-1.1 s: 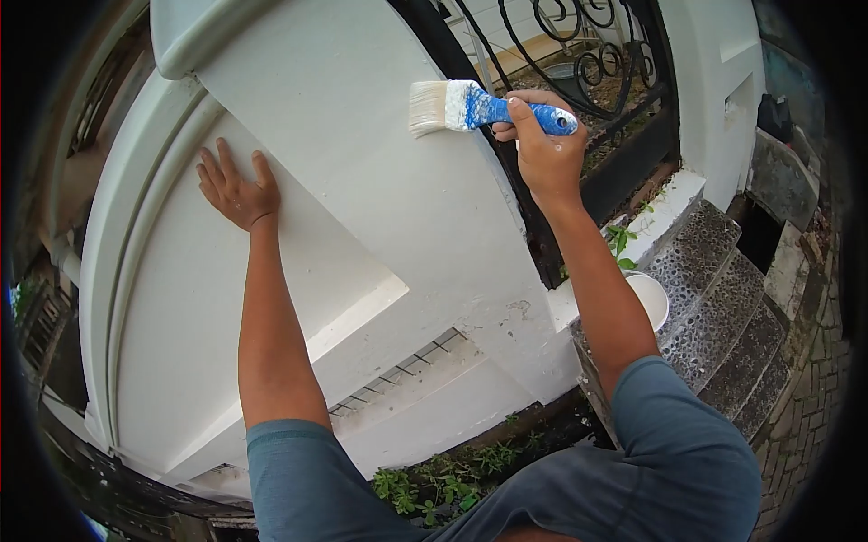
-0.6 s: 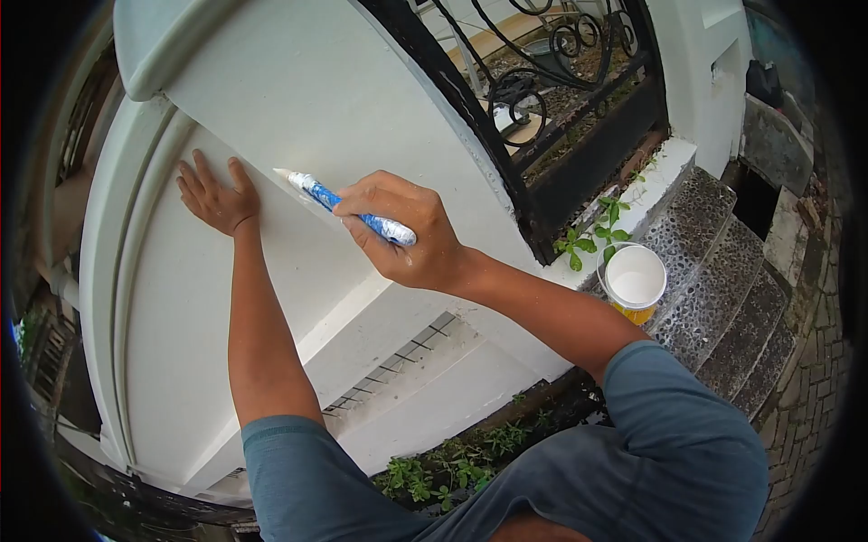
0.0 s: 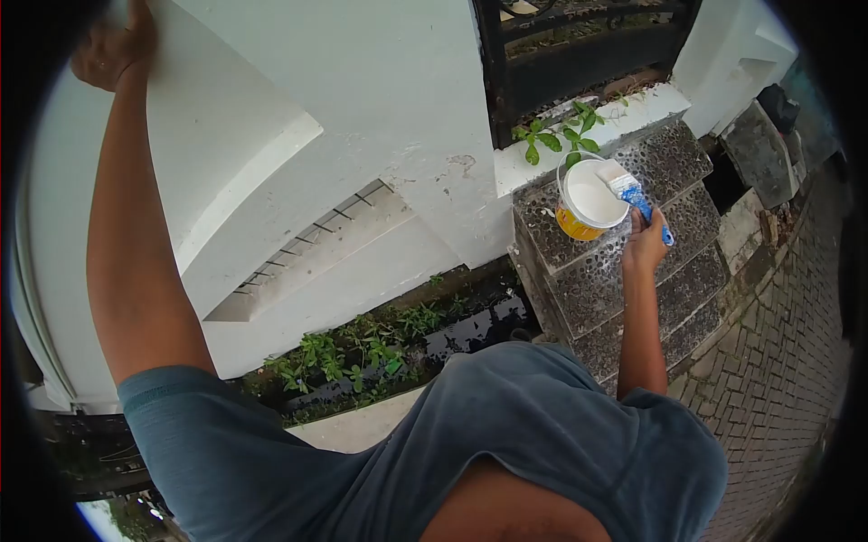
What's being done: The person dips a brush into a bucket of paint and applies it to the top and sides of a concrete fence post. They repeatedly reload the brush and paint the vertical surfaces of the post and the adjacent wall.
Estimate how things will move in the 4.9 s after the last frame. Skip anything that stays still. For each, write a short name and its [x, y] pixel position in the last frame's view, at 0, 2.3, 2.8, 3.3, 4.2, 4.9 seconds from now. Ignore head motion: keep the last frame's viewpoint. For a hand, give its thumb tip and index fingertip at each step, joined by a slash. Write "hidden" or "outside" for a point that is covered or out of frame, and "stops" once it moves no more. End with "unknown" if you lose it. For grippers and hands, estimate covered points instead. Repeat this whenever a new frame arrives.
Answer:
blue-handled paintbrush: [635, 199] hidden hidden hidden [624, 191] outside

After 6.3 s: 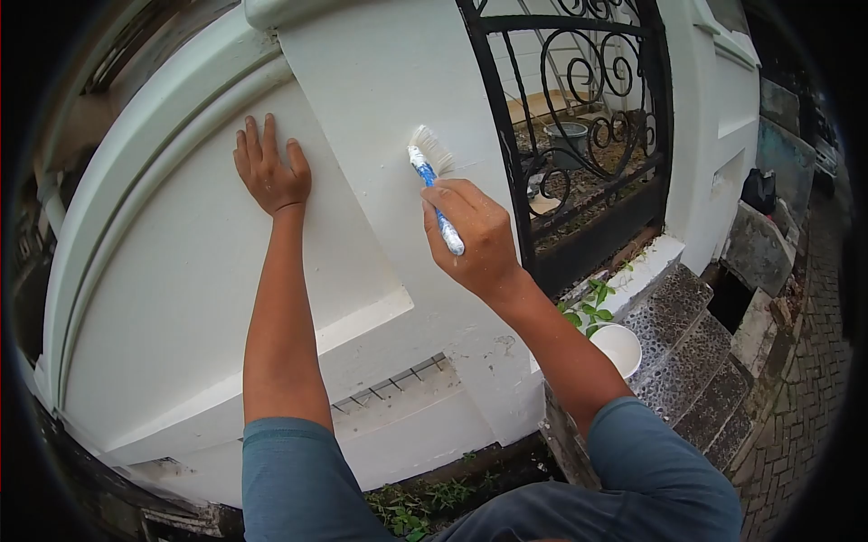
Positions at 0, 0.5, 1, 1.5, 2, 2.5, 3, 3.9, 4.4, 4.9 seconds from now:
blue-handled paintbrush: [430, 180] [527, 117] [347, 127] [423, 72] [485, 89] [341, 201] [519, 139] [470, 201] [527, 200] [398, 286]
left hand: [289, 142]/[272, 116] [281, 148]/[272, 119] [238, 160]/[243, 132] stops
right hand: [440, 203]/[436, 194] [535, 117]/[533, 114] [364, 121]/[362, 119] [427, 81]/[428, 74] [501, 83]/[496, 83] [356, 208]/[352, 200] [521, 148]/[520, 141] [476, 220]/[475, 212] [536, 206]/[534, 202] [413, 299]/[410, 291]

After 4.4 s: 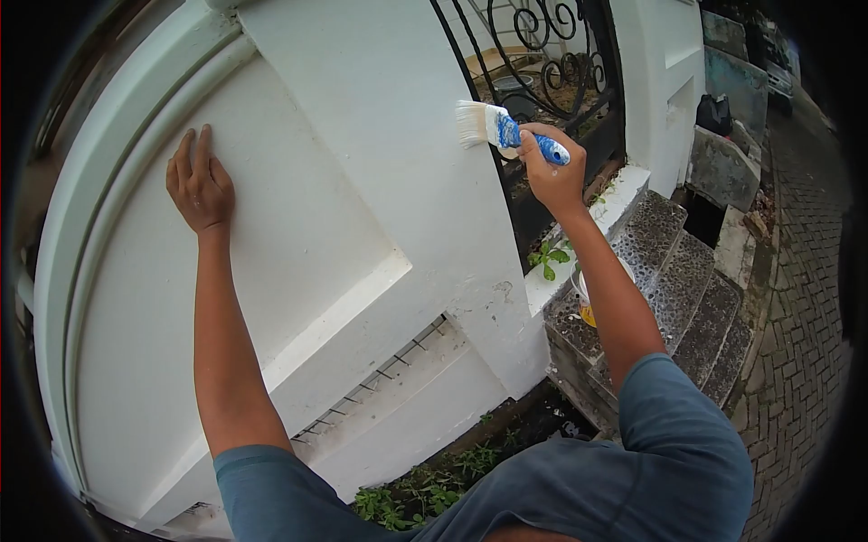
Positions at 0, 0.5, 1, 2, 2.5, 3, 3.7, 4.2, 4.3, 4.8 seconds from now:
blue-handled paintbrush: [511, 133] [407, 233] [512, 147] [386, 171] [453, 98] [296, 172] [310, 128] [472, 25] [446, 18] [331, 48]
right hand: [522, 136]/[518, 133] [426, 243]/[421, 235] [516, 158]/[518, 150] [397, 197]/[392, 187] [467, 89]/[465, 86] [316, 175]/[311, 163] [323, 143]/[318, 134] [472, 22]/[473, 17] [441, 31]/[443, 22] [350, 32]/[345, 36]

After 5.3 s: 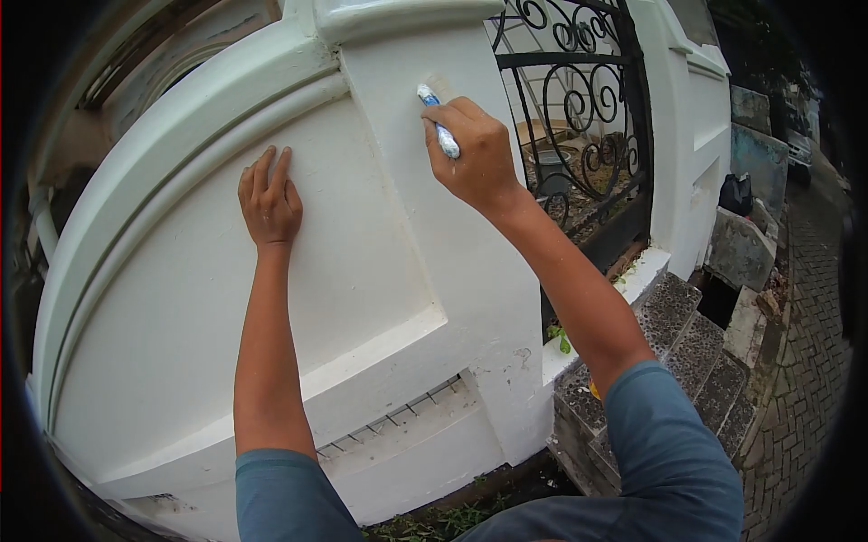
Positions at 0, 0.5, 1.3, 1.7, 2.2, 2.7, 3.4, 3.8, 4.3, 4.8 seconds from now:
blue-handled paintbrush: [435, 110] [481, 80] [475, 59] [587, 95] [639, 371] [662, 359] [615, 359] [626, 351] [649, 368] [646, 376]
left hand: [280, 179]/[288, 150] [280, 179]/[288, 150] [280, 179]/[287, 151] [281, 180]/[288, 150] [291, 175]/[295, 150] [325, 184]/[297, 151] [312, 183]/[282, 152] [316, 179]/[281, 148] [326, 183]/[287, 150] [333, 188]/[298, 154]
right hand: [437, 124]/[434, 115] [498, 66]/[492, 67] [494, 45]/[486, 48] [594, 95]/[595, 93] [656, 370]/[650, 369] [673, 357]/[671, 356] [614, 355]/[616, 352] [630, 343]/[632, 343] [664, 365]/[660, 365] [658, 375]/[656, 375]

